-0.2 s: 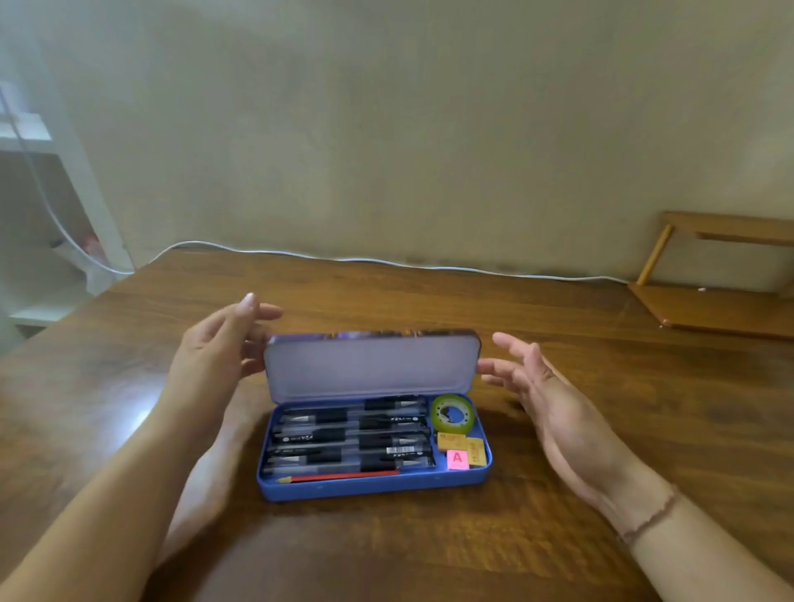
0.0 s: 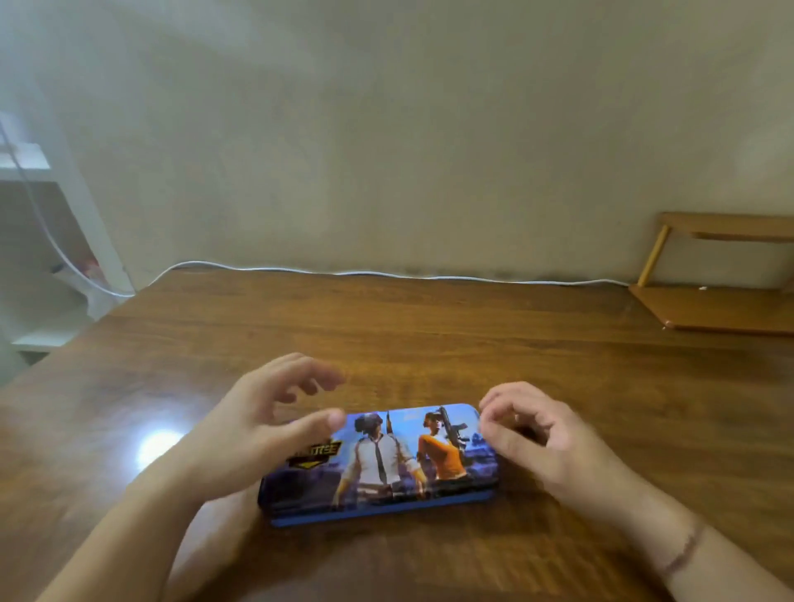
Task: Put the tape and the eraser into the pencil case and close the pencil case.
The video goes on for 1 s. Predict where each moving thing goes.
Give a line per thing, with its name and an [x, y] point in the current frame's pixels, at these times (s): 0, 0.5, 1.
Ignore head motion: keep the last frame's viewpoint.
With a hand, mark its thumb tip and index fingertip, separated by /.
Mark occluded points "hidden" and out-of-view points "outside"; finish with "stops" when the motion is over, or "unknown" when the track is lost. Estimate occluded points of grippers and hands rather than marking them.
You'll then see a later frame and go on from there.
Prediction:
blue illustrated tin pencil case: [378, 465] [381, 443] [362, 368]
left hand: [345, 419]/[352, 387] [401, 502]/[400, 403] [328, 397]/[305, 353]
right hand: [475, 426]/[475, 431] [458, 466]/[461, 434] [411, 382]/[415, 340]

